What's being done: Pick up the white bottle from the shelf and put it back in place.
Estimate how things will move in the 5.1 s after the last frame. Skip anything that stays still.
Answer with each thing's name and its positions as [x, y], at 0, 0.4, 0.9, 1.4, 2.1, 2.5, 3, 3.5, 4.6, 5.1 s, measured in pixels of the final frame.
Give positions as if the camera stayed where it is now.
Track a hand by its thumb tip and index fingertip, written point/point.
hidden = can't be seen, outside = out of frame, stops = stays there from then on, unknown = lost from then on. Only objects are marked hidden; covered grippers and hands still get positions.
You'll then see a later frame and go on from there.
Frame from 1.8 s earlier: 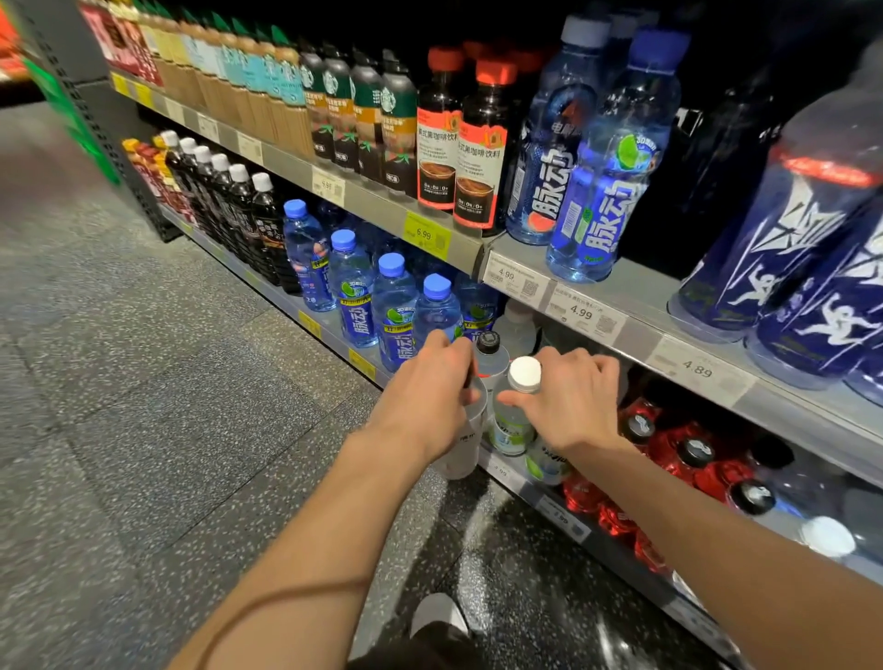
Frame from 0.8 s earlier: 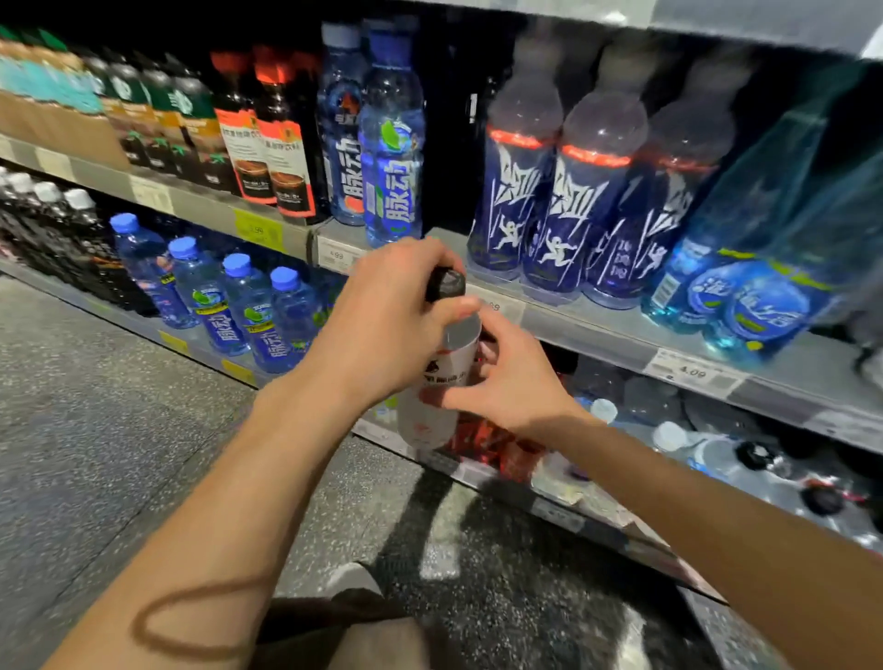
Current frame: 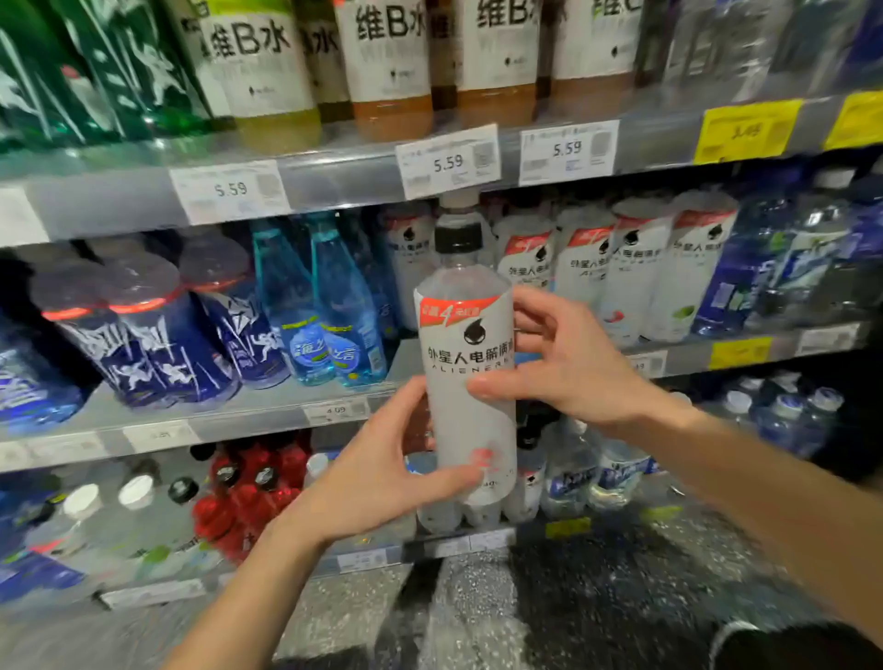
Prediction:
white peach-label bottle with black cap: [469, 373] [638, 355] [685, 341] [602, 345] [437, 287] [434, 302] [416, 293] stops
left hand: [480, 464]/[463, 379] [644, 458]/[613, 369] [687, 439]/[648, 364] [565, 418]/[523, 354] [418, 362]/[406, 298] [419, 360]/[396, 294] [441, 332]/[413, 295] [437, 331]/[379, 296] [437, 379]/[418, 332] [432, 381]/[416, 359]
right hand: [464, 387]/[470, 315] [652, 367]/[645, 288] [671, 399]/[677, 326] [578, 405]/[594, 321] [409, 341]/[441, 282] [409, 346]/[438, 303] [421, 339]/[441, 295] [447, 339]/[454, 318] [471, 353]/[470, 354] [468, 279]/[498, 201]

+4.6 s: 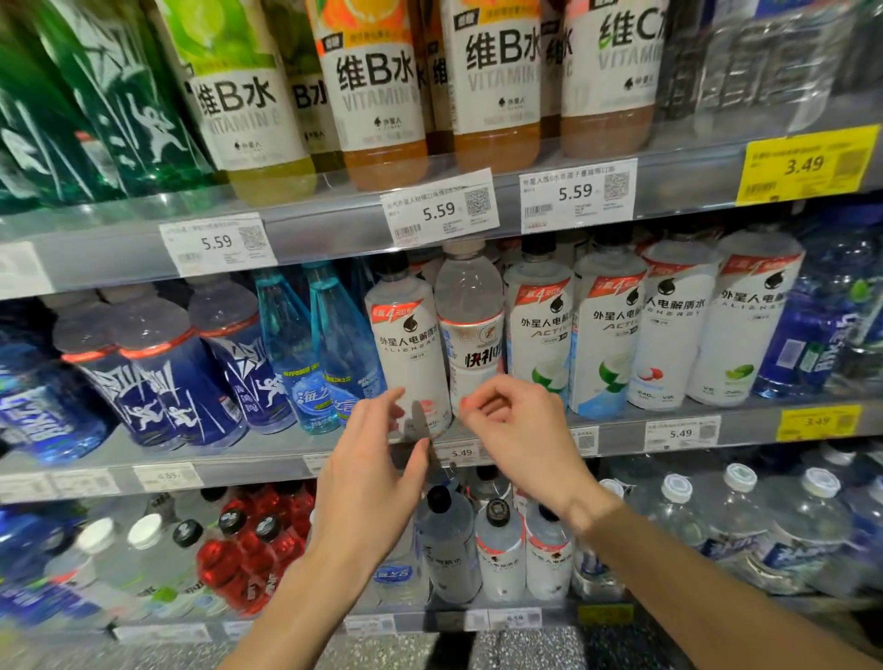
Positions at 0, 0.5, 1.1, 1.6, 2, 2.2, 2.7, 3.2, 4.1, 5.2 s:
white peach-label bottle with black cap: [77, 572] [77, 572] [77, 572] [77, 572] [77, 572] [77, 572] [77, 572] [77, 572] outside outside
white-capped bottle with pink fruit label: [470, 326] [470, 326] [470, 343] [447, 392] [271, 493] [188, 524] [52, 567] [10, 586] outside [33, 604]
left hand: [427, 442]/[407, 389] [417, 446]/[404, 419] [428, 437]/[408, 395] [436, 473]/[389, 374] [299, 537]/[280, 461] [224, 567]/[205, 491] [64, 563]/[62, 542] [66, 596]/[27, 545] outside outside
right hand: [467, 413]/[464, 416] [457, 335]/[492, 249] [443, 352]/[477, 273] [417, 419]/[449, 307] [233, 527]/[248, 423] [150, 560]/[140, 481] [28, 577]/[68, 498] [1, 594]/[27, 532] outside/[14, 547] [26, 605]/[39, 544]

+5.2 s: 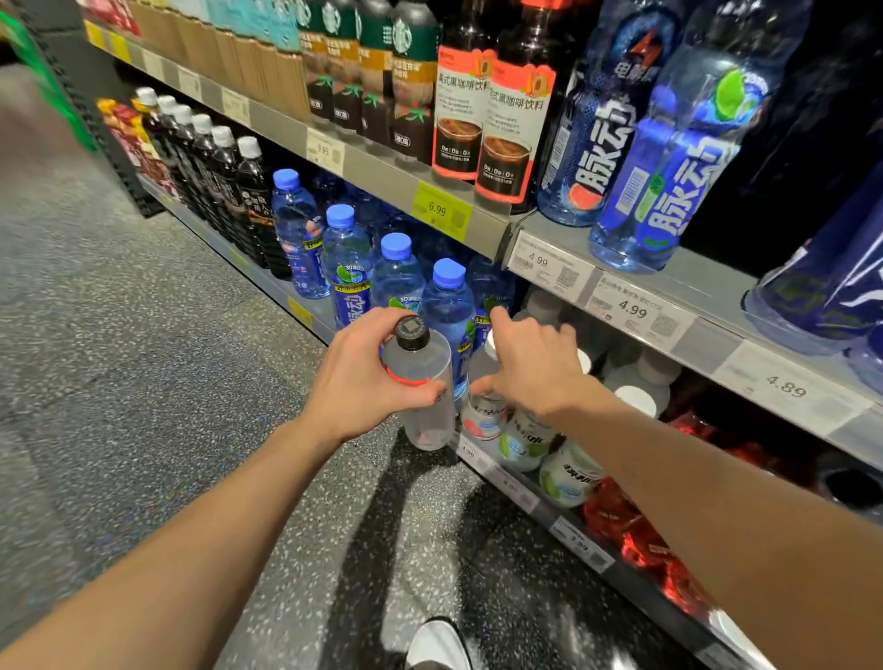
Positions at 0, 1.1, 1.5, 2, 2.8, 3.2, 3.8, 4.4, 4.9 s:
white peach-label bottle with black cap: [421, 383] outside hidden hidden hidden hidden hidden outside outside
white-capped bottle with pink fruit label: [484, 392] [505, 359] [505, 359] hidden hidden hidden hidden hidden hidden
left hand: [441, 382]/[423, 336] outside unknown
right hand: [468, 384]/[501, 331] outside unknown

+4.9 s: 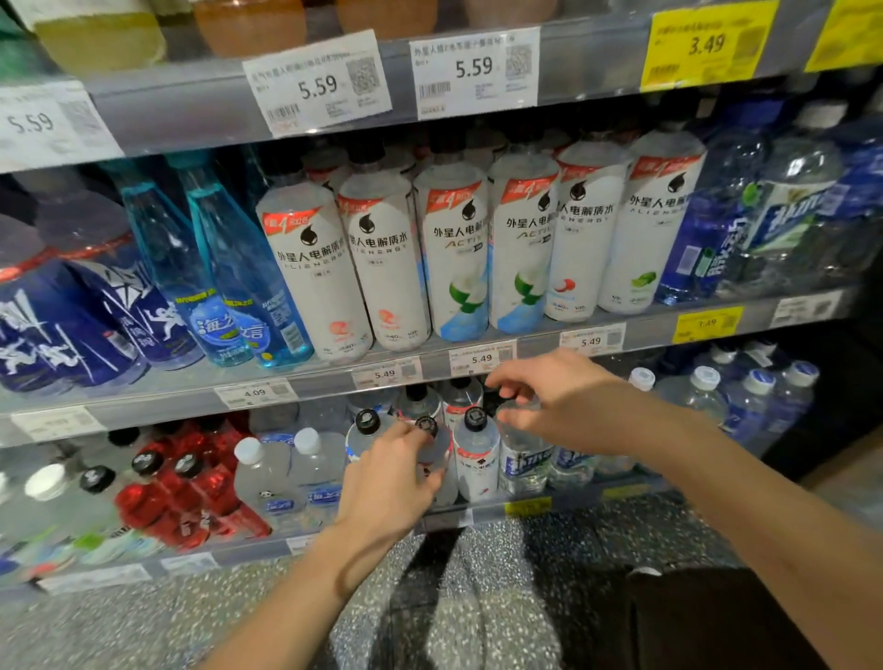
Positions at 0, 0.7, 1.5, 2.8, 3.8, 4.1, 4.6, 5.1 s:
white lychee-label bottle with black cap: [436, 463] [441, 467] [441, 438] [524, 310] [536, 308] [536, 301] [522, 303] [508, 241]
white coconut-label bottle with black cap: [454, 242] [454, 242] [454, 242] [454, 242] [465, 252] [451, 237] [423, 352] [406, 436]
left hand: [441, 459]/[433, 433] [448, 445]/[427, 427] [445, 385]/[424, 383] [489, 244]/[437, 137] [519, 253]/[457, 184] [488, 249]/[429, 176] [448, 363]/[407, 293] [432, 457]/[407, 391]
right hand: [493, 409]/[480, 383] [500, 476]/[487, 441] [446, 466]/[433, 388] [518, 340]/[525, 265] [524, 335]/[540, 260] [526, 325]/[541, 251] [514, 330]/[528, 260] [485, 277]/[525, 191]

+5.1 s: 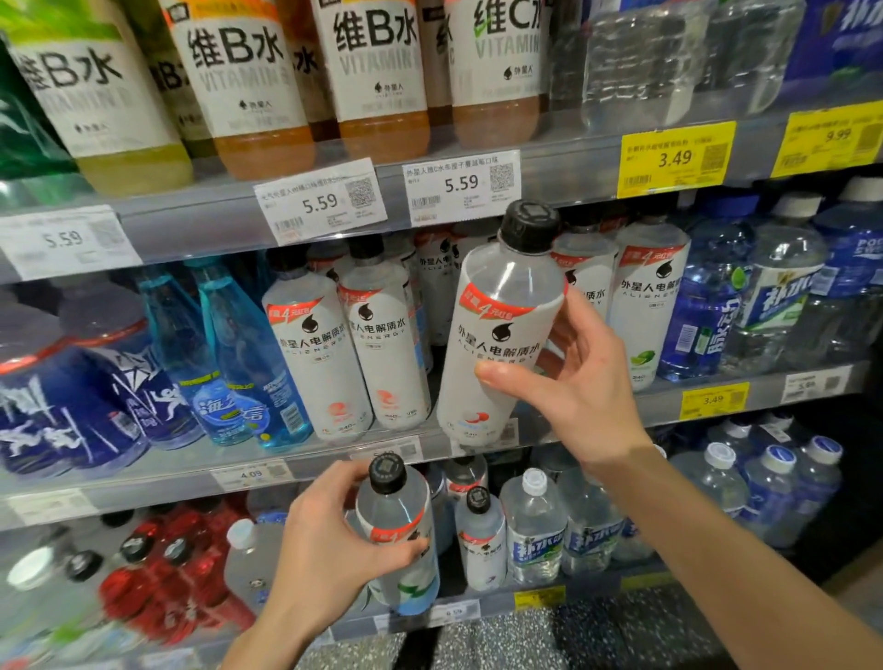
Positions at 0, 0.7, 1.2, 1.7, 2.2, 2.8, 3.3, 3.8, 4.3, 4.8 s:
white lychee-label bottle with black cap: [498, 332] [451, 349] [435, 328] [444, 325] stops
white coconut-label bottle with black cap: [397, 535] [396, 552] [397, 543] [422, 530] [434, 534] [434, 542] [446, 547] stops
white lychee-label bottle with black cap: [481, 540] [481, 540] [481, 540] [481, 540] [481, 540] [481, 540] [481, 540] [479, 542] [482, 535] [493, 506]
left hand: [426, 554]/[401, 479] [427, 574]/[402, 502] [427, 558]/[402, 493] [448, 546]/[421, 480] [438, 551]/[433, 480] [411, 544]/[439, 479] [415, 587]/[437, 518] [469, 526]/[460, 497] [481, 564]/[463, 502] [507, 556]/[485, 479]
right hand: [474, 371]/[510, 290] [438, 391]/[456, 301] [427, 357]/[465, 292] [430, 337]/[478, 288] [438, 336]/[480, 291] [475, 368]/[476, 358] [463, 495]/[461, 477] [472, 533]/[470, 491] [475, 509]/[481, 487] [485, 458]/[484, 436]

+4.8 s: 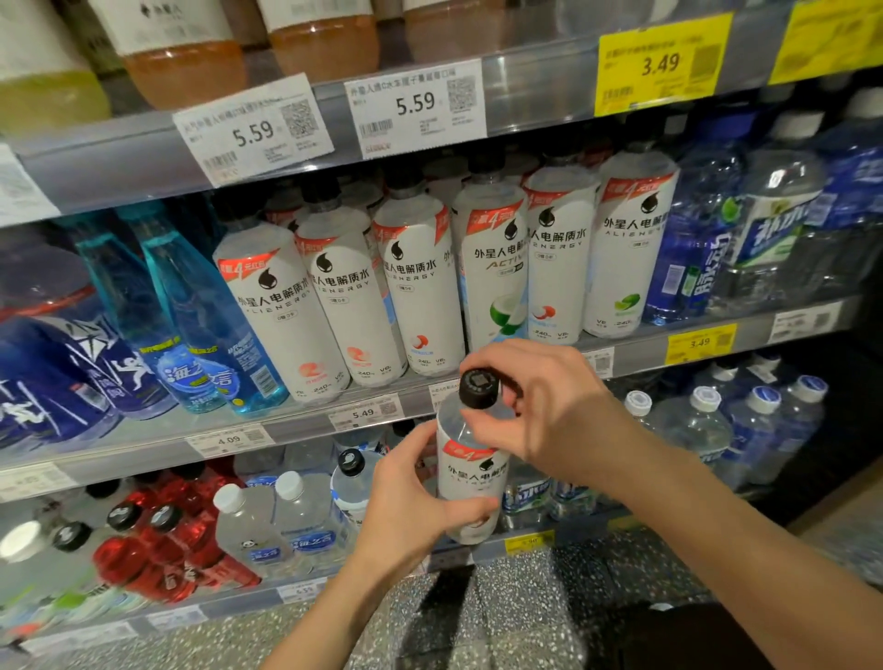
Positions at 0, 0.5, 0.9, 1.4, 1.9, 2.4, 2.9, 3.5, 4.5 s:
white lychee-label bottle with black cap: [472, 457] [492, 390] [515, 332] [588, 278] [602, 274] [614, 260] [612, 238] [523, 247] [492, 261]
white coconut-label bottle with black cap: [493, 256] [493, 256] [493, 256] [493, 256] [503, 255] [515, 264] [466, 288] [440, 424] [439, 446]
left hand: [490, 505]/[466, 432] [522, 445]/[487, 362] [550, 400]/[519, 314] [483, 286]/[467, 206] [523, 253]/[481, 224] [540, 291]/[498, 201] [516, 299]/[424, 212] [484, 436]/[434, 368] [475, 454]/[425, 392]
right hand: [460, 409]/[460, 388] [484, 425]/[496, 320] [494, 391]/[516, 311] [570, 315]/[588, 258] [571, 309]/[609, 262] [582, 291]/[617, 253] [580, 273]/[621, 233] [497, 288]/[539, 235] [467, 274]/[526, 230]

